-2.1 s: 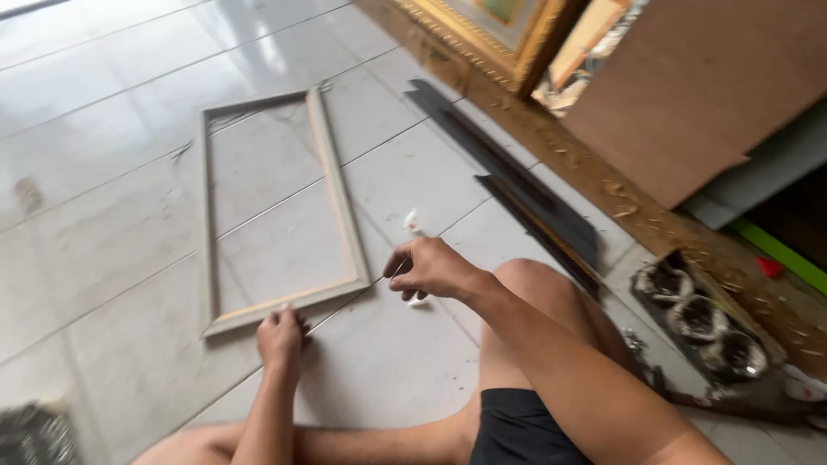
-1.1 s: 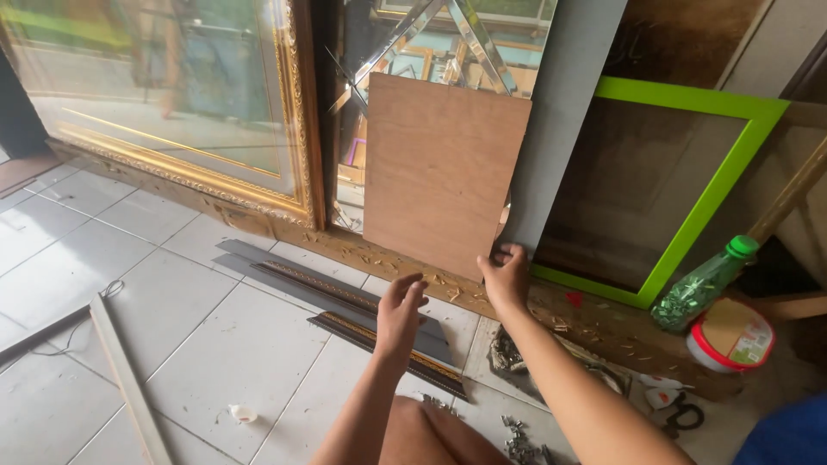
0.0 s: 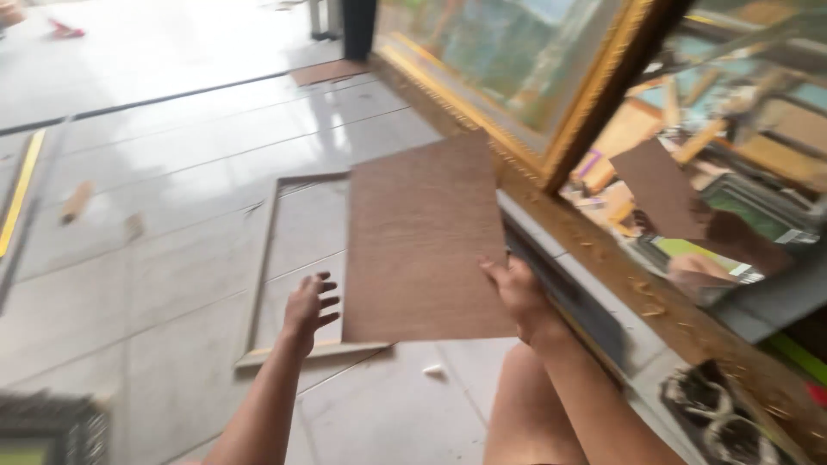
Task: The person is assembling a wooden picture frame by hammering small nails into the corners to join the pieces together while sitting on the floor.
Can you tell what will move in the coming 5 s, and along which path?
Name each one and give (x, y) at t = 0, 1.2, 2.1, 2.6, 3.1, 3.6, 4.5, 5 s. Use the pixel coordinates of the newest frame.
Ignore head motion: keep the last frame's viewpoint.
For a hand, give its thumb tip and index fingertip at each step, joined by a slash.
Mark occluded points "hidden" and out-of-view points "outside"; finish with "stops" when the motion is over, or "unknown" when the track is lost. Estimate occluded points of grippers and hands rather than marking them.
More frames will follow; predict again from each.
light grey wooden picture frame: (317, 265) (254, 214) (282, 219) (292, 225) (304, 224) stops
brown plywood board: (426, 245) (304, 311) (297, 327) (307, 339) (308, 336) (503, 293) stops
left hand: (317, 276)/(325, 274) (259, 290)/(260, 276) (289, 300)/(286, 287) (299, 317)/(290, 299) (299, 318)/(293, 290) (303, 316)/(295, 291) (761, 436)/(763, 419) (696, 422)/(697, 419)
right hand: (475, 260)/(478, 268) (349, 373)/(367, 391) (293, 365)/(304, 330) (310, 332)/(315, 300) (313, 336)/(314, 301) (320, 335)/(320, 317) (783, 461)/(779, 451) (797, 445)/(784, 429)

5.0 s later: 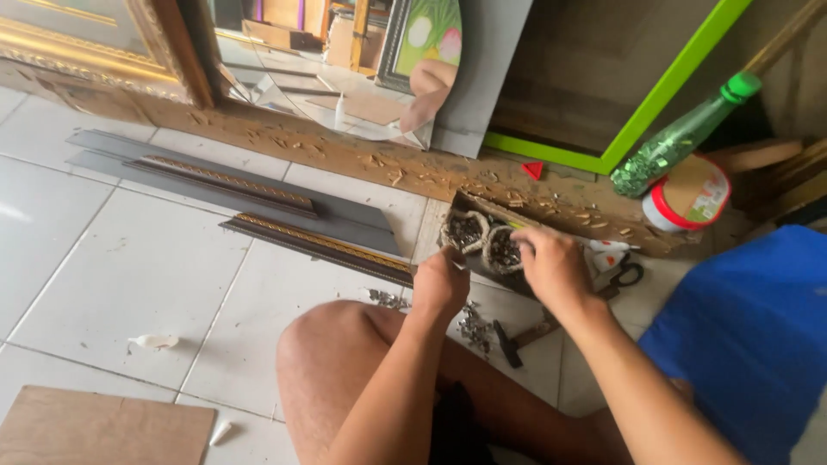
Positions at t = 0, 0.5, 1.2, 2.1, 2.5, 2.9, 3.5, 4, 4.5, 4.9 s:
bunch of small metal nails: (386, 298) (386, 298) (386, 298) (386, 298) (326, 263) (314, 275) (326, 279) (324, 273) (291, 287) (295, 284)
left hand: (463, 271)/(463, 264) (499, 299)/(511, 278) (522, 256)/(511, 260) (440, 224)/(482, 219) (285, 235)/(304, 219) (278, 251)/(292, 249) (290, 267)/(311, 243) (297, 246)/(310, 242) (260, 271)/(266, 282) (264, 276)/(271, 279)
right hand: (524, 247)/(512, 239) (541, 264)/(531, 249) (537, 257)/(537, 251) (496, 257)/(491, 244) (386, 249)/(381, 239) (363, 296)/(371, 290) (351, 249)/(373, 253) (289, 268)/(304, 269) (376, 288)/(369, 290) (362, 295)/(355, 296)

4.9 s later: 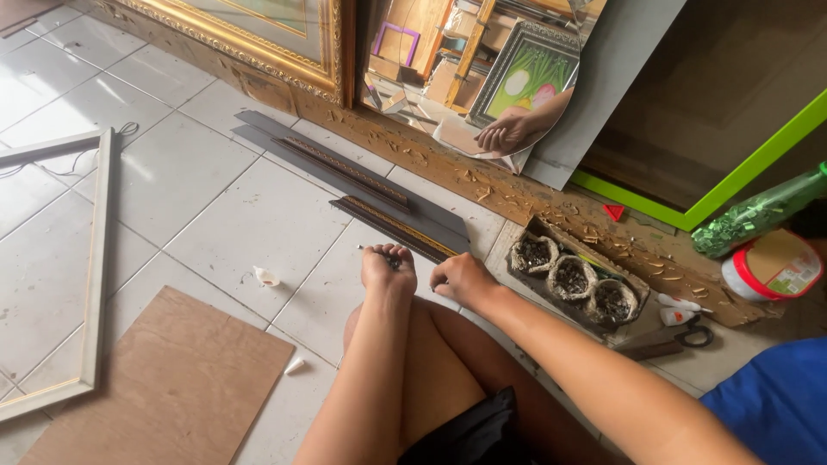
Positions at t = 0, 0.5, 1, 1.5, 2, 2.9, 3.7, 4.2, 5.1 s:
bunch of small metal nails: (392, 261) (408, 261) (378, 258) (335, 277) (225, 291) (246, 283) stops
left hand: (367, 249)/(374, 252) (395, 248)/(406, 239) (353, 254)/(361, 250) (316, 260)/(321, 262) (220, 277)/(230, 277) (134, 362)/(149, 352) (152, 415)/(114, 390) (194, 387)/(171, 357) (148, 394)/(112, 386)
right hand: (440, 290)/(434, 288) (420, 251)/(411, 240) (423, 274)/(420, 271) (361, 252)/(361, 247) (240, 259)/(240, 255) (226, 274)/(227, 270) (232, 284)/(226, 280) (231, 300)/(232, 301) (58, 383)/(37, 393)

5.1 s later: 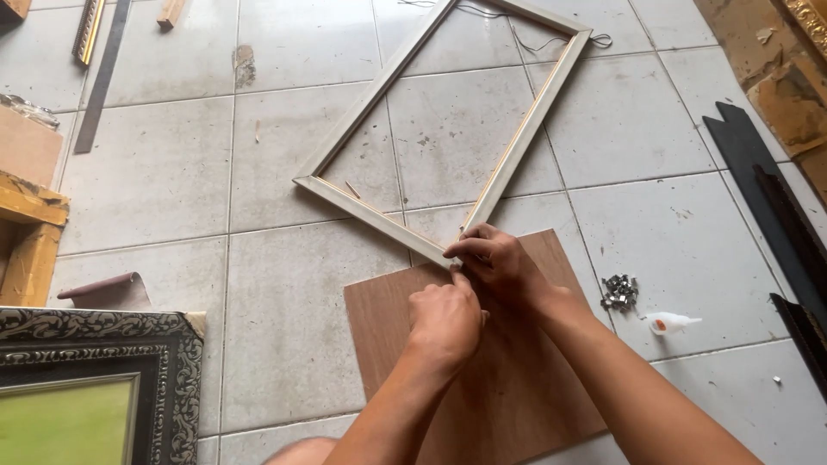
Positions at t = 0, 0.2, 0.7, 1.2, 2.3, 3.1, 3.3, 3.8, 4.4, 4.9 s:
small hammer with wooden handle: hidden hidden hidden hidden hidden outside outside outside (607, 358) (528, 312)
left hand: (479, 312)/(451, 273) (483, 318)/(449, 270) (485, 306)/(453, 265) (485, 313)/(454, 271) (496, 332)/(463, 306) outside outside outside (456, 354)/(444, 303) (481, 317)/(463, 270)
right hand: (460, 258)/(446, 254) (477, 232)/(468, 222) (451, 211)/(452, 207) (459, 252)/(454, 249) (567, 301)/(559, 284) outside outside outside (572, 331)/(546, 272) (510, 310)/(487, 265)

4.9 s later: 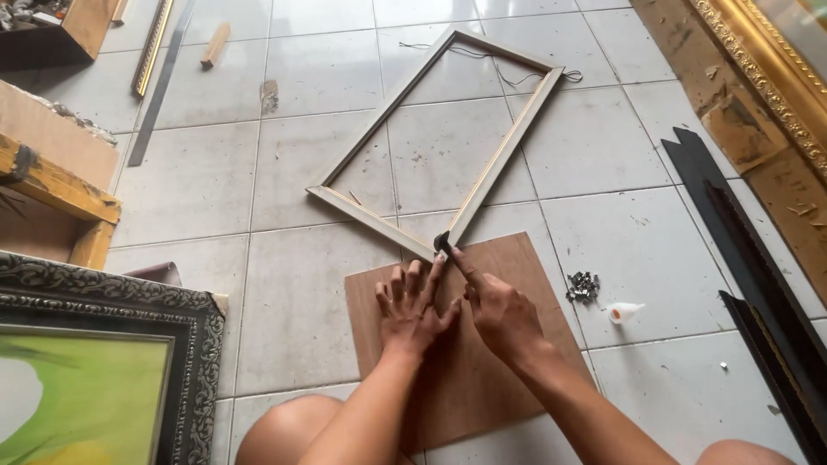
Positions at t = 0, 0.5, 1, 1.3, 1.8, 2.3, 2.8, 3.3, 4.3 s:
small hammer with wooden handle: (472, 275) (480, 300) (467, 300) (470, 297) (460, 299) (456, 287) (451, 297) (451, 295) (531, 351)
left hand: (456, 301)/(440, 259) (452, 311)/(438, 265) stops
right hand: (471, 285)/(454, 250) (479, 301)/(462, 258) (466, 303)/(448, 260) (470, 302)/(457, 260) (462, 301)/(447, 263) (461, 288)/(446, 244) (455, 297)/(441, 254) (457, 297)/(442, 256) (514, 326)/(513, 323)

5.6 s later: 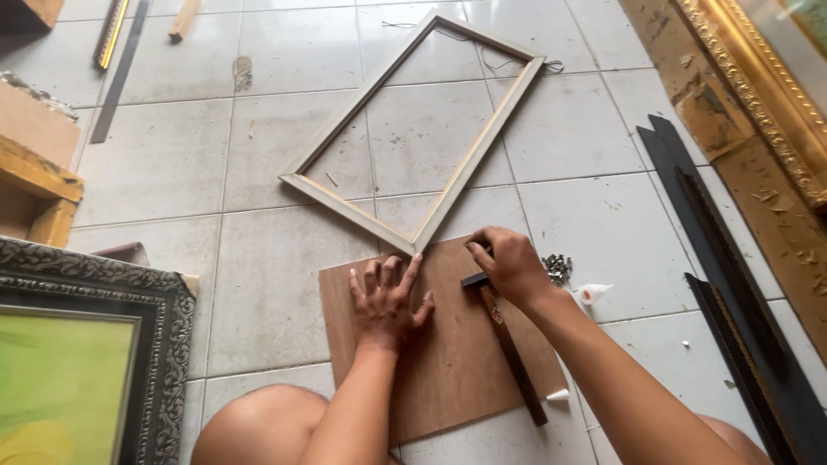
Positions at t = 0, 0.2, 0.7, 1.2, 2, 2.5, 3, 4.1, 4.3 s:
small hammer with wooden handle: (501, 336) (501, 336) (501, 336) (501, 336) (441, 279) (440, 274) (449, 267) (477, 321) (481, 341)
right hand: (472, 244)/(471, 241) (429, 241)/(428, 234) (417, 246)/(414, 242) (459, 266)/(465, 254) (454, 296)/(440, 258) (451, 289)/(433, 251) (446, 286)/(441, 268) (471, 296)/(487, 299) (407, 251)/(416, 236)

